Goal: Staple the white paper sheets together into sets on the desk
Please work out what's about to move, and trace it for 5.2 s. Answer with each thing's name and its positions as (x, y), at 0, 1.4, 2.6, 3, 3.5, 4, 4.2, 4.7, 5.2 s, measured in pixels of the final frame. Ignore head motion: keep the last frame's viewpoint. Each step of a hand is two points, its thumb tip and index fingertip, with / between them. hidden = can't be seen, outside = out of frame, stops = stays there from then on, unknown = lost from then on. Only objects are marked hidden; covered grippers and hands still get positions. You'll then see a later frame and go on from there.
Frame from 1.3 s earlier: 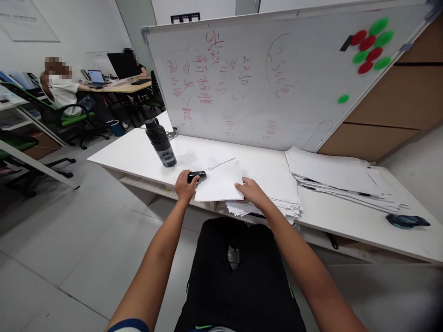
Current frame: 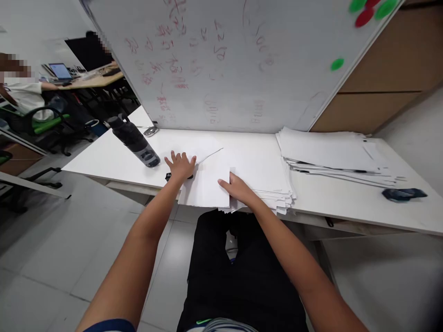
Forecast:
set of white paper sheets: (206, 182) (203, 191) (249, 170) stops
set of white paper sheets: hidden hidden hidden hidden (204, 154) (213, 153) stops
left hand: (195, 158)/(187, 156) (180, 170)/(181, 171) (178, 172)/(180, 172) (179, 170)/(179, 171) (203, 156)/(196, 151) (214, 156)/(209, 154) (214, 158)/(211, 155) (215, 153)/(211, 154) (215, 152)/(193, 148)
right hand: (219, 181)/(220, 177) (220, 186)/(219, 191) (291, 170)/(298, 163) (294, 177)/(291, 177) stops

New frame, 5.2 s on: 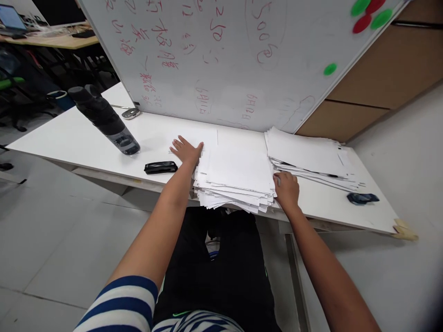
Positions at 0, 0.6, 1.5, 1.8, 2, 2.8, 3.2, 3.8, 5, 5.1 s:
set of white paper sheets: (197, 143) (197, 135) (203, 134) (200, 137) (199, 134) (196, 131) (197, 122) (247, 161) (247, 170) (244, 167)
left hand: (202, 143)/(179, 137) (200, 144)/(193, 138) (199, 145)/(197, 138) (203, 144)/(186, 136) (202, 144)/(188, 136) (199, 145)/(194, 132) (193, 139)/(187, 119) (190, 145)/(223, 130) (228, 168)/(222, 153) (228, 171)/(224, 162)
right hand: (275, 177)/(273, 176) (275, 177)/(273, 175) (275, 177)/(274, 175) (275, 176)/(274, 175) (275, 176)/(273, 175) (275, 176)/(273, 175) (275, 176)/(273, 175) (269, 176)/(272, 152) (272, 177)/(263, 171) (268, 179)/(260, 173)

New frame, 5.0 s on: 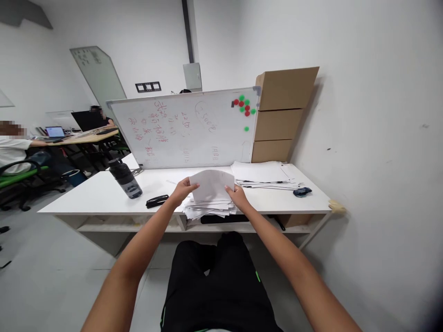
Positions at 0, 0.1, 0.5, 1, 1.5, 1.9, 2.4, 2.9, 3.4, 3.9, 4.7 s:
set of white paper sheets: (212, 184) (210, 184) (208, 189) (212, 196) (186, 194) (183, 196) (178, 201) (176, 202) (178, 202) (178, 202) (174, 202)
left hand: (199, 184)/(197, 179) (201, 187)/(200, 185) (196, 190)/(195, 187) (160, 203)/(155, 196) (158, 202)/(155, 197) (158, 202)/(155, 197) (158, 202)/(155, 197) (155, 193)/(157, 199) (172, 188)/(168, 188) (168, 184)/(166, 184) (149, 196)/(154, 201)
right hand: (226, 185)/(223, 185) (225, 187)/(223, 186) (224, 192)/(222, 192) (222, 196)/(223, 196) (192, 192)/(193, 192) (192, 192)/(192, 191) (186, 192)/(188, 194) stops

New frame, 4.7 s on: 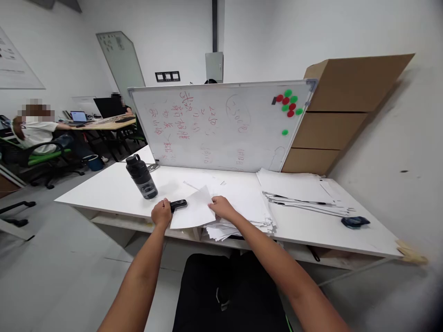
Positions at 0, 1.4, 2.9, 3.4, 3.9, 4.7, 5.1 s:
set of white paper sheets: (193, 209) (236, 202) stops
set of white paper sheets: hidden (191, 190) (197, 183) (201, 179) (203, 178) (202, 171) (205, 172)
left hand: (165, 199)/(170, 203) (166, 199)/(170, 203) (206, 182)/(196, 181) (205, 182)/(198, 182) (204, 182)/(199, 183) stops
right hand: (210, 205)/(212, 207) (269, 199)/(272, 198) (275, 205)/(274, 199) stops

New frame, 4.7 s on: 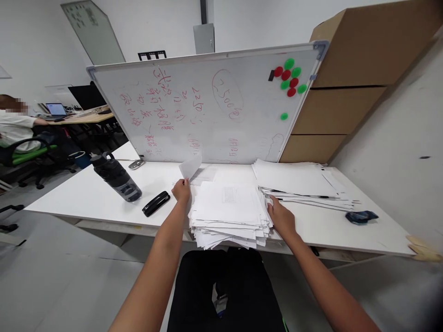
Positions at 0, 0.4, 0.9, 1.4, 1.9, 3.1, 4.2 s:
set of white paper sheets: (190, 167) (193, 168) (201, 173) (200, 174) (180, 157) (230, 225) (231, 201)
left hand: (187, 179)/(188, 184) (189, 179)/(187, 184) (197, 181)/(192, 186) (195, 181)/(192, 182) (178, 175)/(179, 181) (207, 231)/(211, 221) (211, 203)/(208, 193)
right hand: (271, 204)/(270, 197) (270, 204)/(270, 196) (270, 204)/(270, 196) (270, 204)/(269, 197) (274, 202)/(272, 195) (253, 220)/(246, 208) (262, 202)/(261, 195)

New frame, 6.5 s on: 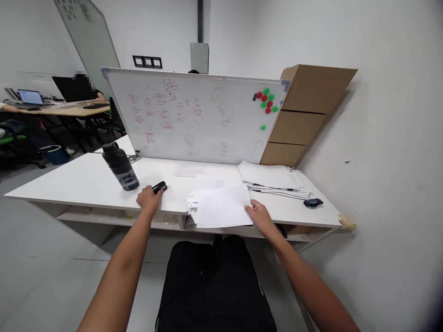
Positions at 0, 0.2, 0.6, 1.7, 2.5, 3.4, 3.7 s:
black stapler: (157, 189) (159, 189) (159, 189) (166, 190) (165, 191) (162, 193) (162, 194)
set of white paper sheets: (223, 207) (209, 190) (184, 191) (185, 191) (186, 192) stops
left hand: (162, 189)/(152, 185) (162, 189)/(155, 188) (163, 189)/(158, 188) (163, 188)/(164, 191) (163, 188)/(164, 191) (172, 189)/(163, 189) (172, 190)/(161, 187)
right hand: (245, 206)/(243, 207) (228, 188)/(226, 188) (204, 182)/(205, 180) (199, 184)/(201, 186) stops

